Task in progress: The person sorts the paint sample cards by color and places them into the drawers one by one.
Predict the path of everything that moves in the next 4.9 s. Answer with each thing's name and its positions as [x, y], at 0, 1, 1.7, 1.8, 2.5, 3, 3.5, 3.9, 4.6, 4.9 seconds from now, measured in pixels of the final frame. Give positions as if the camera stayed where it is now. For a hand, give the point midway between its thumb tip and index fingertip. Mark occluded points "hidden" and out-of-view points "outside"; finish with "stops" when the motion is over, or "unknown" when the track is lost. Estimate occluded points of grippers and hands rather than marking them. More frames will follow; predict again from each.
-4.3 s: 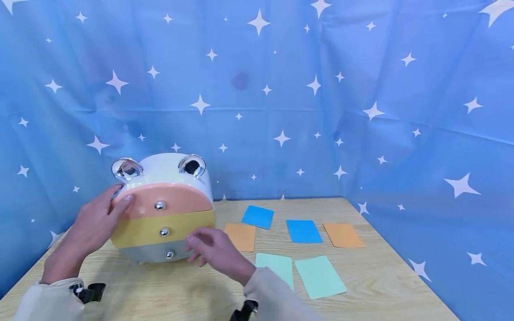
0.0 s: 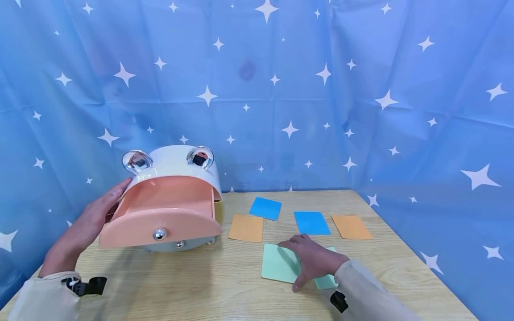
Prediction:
mint green paint card: [280, 263] [276, 238] [236, 199] [229, 200] [198, 194] [177, 192] [173, 194] [181, 200] stops
right hand: [291, 267] [285, 246] [251, 210] [246, 210] [218, 207] [197, 204] [192, 206] [191, 201] [221, 193] [272, 205]

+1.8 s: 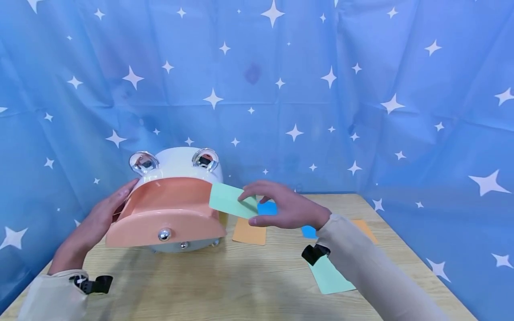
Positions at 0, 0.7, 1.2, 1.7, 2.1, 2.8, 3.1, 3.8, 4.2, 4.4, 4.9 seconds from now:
mint green paint card: [234, 202] [202, 195] [181, 192] [176, 194] [183, 199] stops
mint green paint card: [331, 276] [331, 276] [331, 276] [331, 276] [331, 276] [331, 276] [331, 276] [330, 271] [331, 272] [330, 269] [325, 254]
right hand: [250, 212] [222, 208] [202, 205] [196, 207] [195, 202] [225, 195] [276, 208] [338, 278] [342, 279] [340, 278] [334, 263]

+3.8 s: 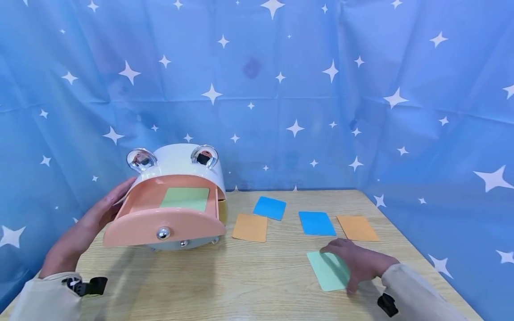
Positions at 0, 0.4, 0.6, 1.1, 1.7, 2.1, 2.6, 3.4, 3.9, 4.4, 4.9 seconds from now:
mint green paint card: [332, 270] [333, 271] [332, 268] [328, 253] [304, 227] [285, 213] [247, 204] [202, 196] [179, 194] [172, 189] [178, 204]
right hand: [339, 276] [343, 277] [341, 275] [335, 261] [315, 235] [296, 220] [259, 212] [219, 204] [195, 203] [188, 198] [189, 196]

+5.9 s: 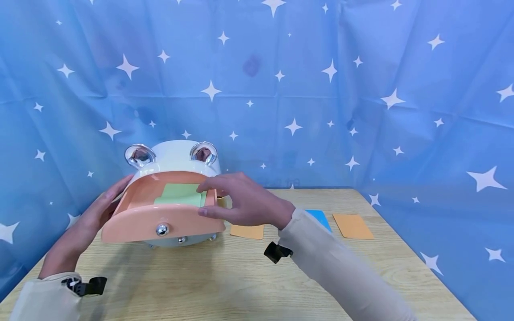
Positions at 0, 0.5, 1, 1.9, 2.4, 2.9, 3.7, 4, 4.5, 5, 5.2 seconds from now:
pink drawer with silver knob: [162, 226] [162, 226] [162, 226] [168, 202] [173, 190] stops
yellow drawer with silver knob: hidden hidden hidden [174, 216] [174, 216] [174, 216] [176, 215] [176, 217] [174, 225] [172, 235] [171, 236]
right hand: [204, 204] [192, 233] [165, 246] [168, 214] [172, 201] [179, 216] [181, 228] [183, 230] [181, 245] [179, 264] [179, 266]

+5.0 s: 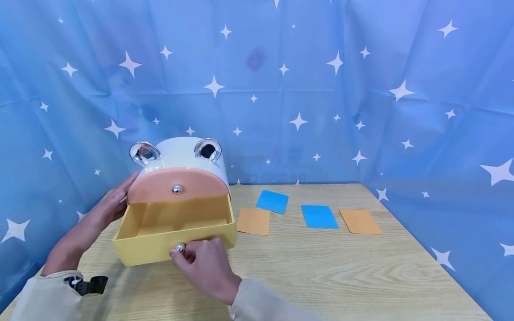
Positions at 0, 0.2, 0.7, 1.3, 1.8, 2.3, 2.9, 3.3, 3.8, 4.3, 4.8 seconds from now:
orange paint card: [254, 221] [254, 221] [254, 221] [254, 221] [254, 223] [255, 224] [257, 225] [258, 226] [262, 219] [264, 212] [253, 207]
right hand: [185, 262] [185, 263] [204, 298] [248, 229] [249, 224] [249, 223] [250, 227] [251, 227] [254, 221] [258, 217] [244, 214]

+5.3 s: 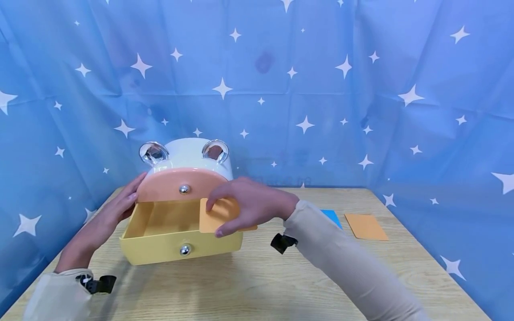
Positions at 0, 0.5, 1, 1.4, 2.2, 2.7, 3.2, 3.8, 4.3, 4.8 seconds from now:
orange paint card: [226, 216] [213, 217] [209, 217] [202, 220] stops
right hand: [219, 225] [205, 226] [202, 226] [203, 222] [208, 223] [212, 222] [256, 203] [338, 208] unknown

